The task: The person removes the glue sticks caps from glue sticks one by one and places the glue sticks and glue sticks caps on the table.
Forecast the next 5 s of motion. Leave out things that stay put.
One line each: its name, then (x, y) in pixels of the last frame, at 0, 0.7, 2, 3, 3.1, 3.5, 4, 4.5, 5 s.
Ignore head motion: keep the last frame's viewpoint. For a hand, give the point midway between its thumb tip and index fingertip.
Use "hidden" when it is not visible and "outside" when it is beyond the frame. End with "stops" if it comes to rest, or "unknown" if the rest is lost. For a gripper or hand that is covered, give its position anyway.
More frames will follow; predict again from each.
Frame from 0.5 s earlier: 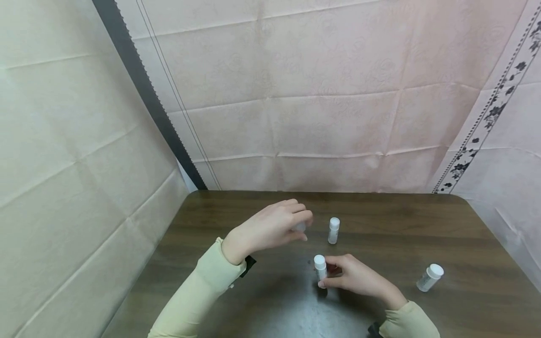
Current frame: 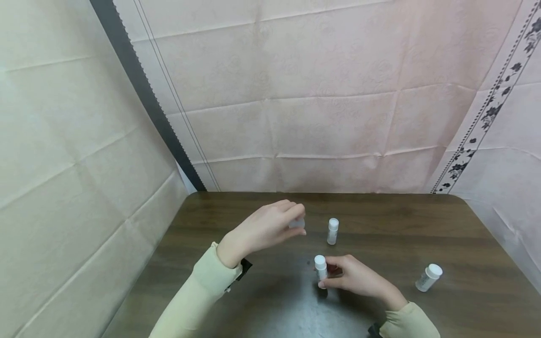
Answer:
white glue stick: (321, 269) (322, 268) (325, 268) (330, 263) (331, 263) (342, 260) (366, 257) (379, 260) (383, 263)
clear plastic glue stick cap: (297, 223) (283, 211) (247, 241) (222, 256) (221, 255) (221, 256) (219, 258) stops
left hand: (299, 228) (290, 212) (250, 244) (225, 259) stops
right hand: (316, 278) (316, 277) (318, 277) (324, 275) (325, 275) (334, 270) (356, 265) (370, 267) (373, 269)

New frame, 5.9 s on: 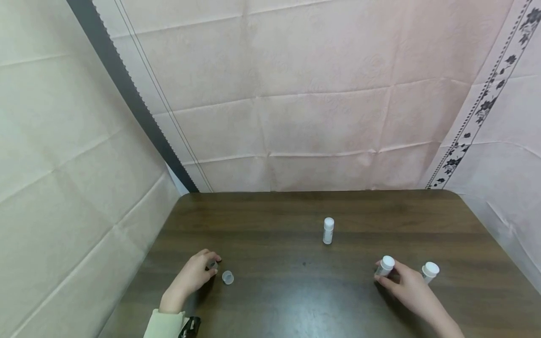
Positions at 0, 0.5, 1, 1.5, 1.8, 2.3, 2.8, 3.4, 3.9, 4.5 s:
left hand: (217, 267) (217, 267) (211, 247) (229, 247) (240, 245) (252, 244) (254, 248) (260, 247) (261, 247) (264, 245)
right hand: (373, 272) (373, 271) (379, 255) (365, 239) (344, 231) (332, 230) (323, 234) (318, 241) (322, 229) (322, 225)

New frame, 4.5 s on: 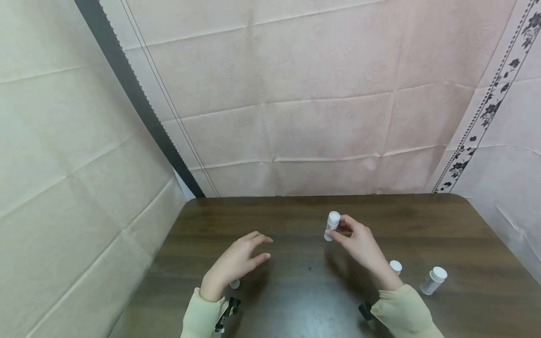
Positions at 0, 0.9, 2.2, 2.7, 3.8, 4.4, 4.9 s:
white glue stick: (331, 228) (311, 258) (313, 275) (314, 274) (316, 277) stops
clear plastic glue stick cap: (334, 218) (312, 248) (311, 266) (312, 261) (313, 270) (310, 269) (313, 274)
left hand: (270, 248) (312, 251) (311, 273) (310, 268) (311, 274) stops
right hand: (327, 228) (307, 253) (307, 275) (306, 274) (308, 277) stops

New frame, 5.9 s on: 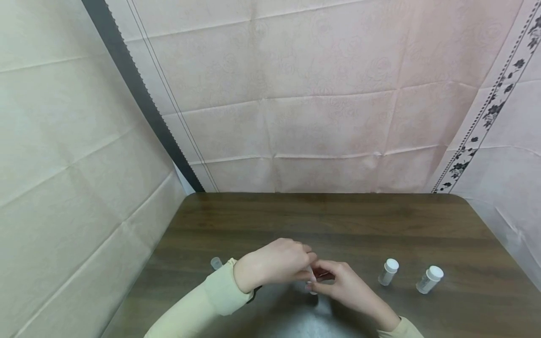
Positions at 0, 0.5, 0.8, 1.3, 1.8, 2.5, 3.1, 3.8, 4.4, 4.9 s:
white glue stick: (311, 283) (311, 282) (310, 280) (310, 278) (310, 277) (314, 272) (315, 271) (316, 269) (317, 266) (328, 248)
clear plastic glue stick cap: (309, 274) (309, 277) (306, 266) (304, 251) (276, 232) (175, 233) (173, 240) (192, 293) (194, 301) (194, 300)
left hand: (307, 274) (303, 274) (303, 263) (300, 249) (281, 236) (178, 231) (176, 242) (195, 294) (197, 303) (196, 302)
right hand: (304, 281) (304, 280) (304, 280) (304, 281) (304, 280) (310, 276) (310, 274) (311, 273) (311, 270) (323, 249)

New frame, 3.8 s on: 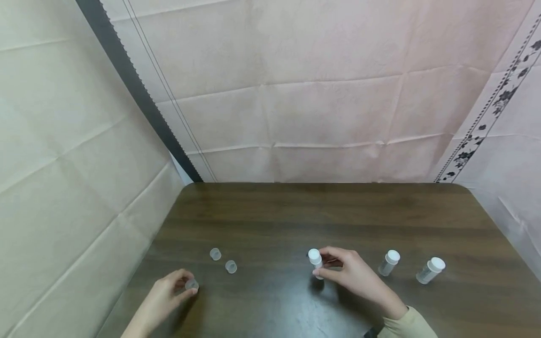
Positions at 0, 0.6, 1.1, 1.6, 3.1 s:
white glue stick: (316, 263) (317, 260) (328, 241) (342, 234) (345, 238)
right hand: (311, 266) (312, 263) (323, 242) (339, 233) (342, 238)

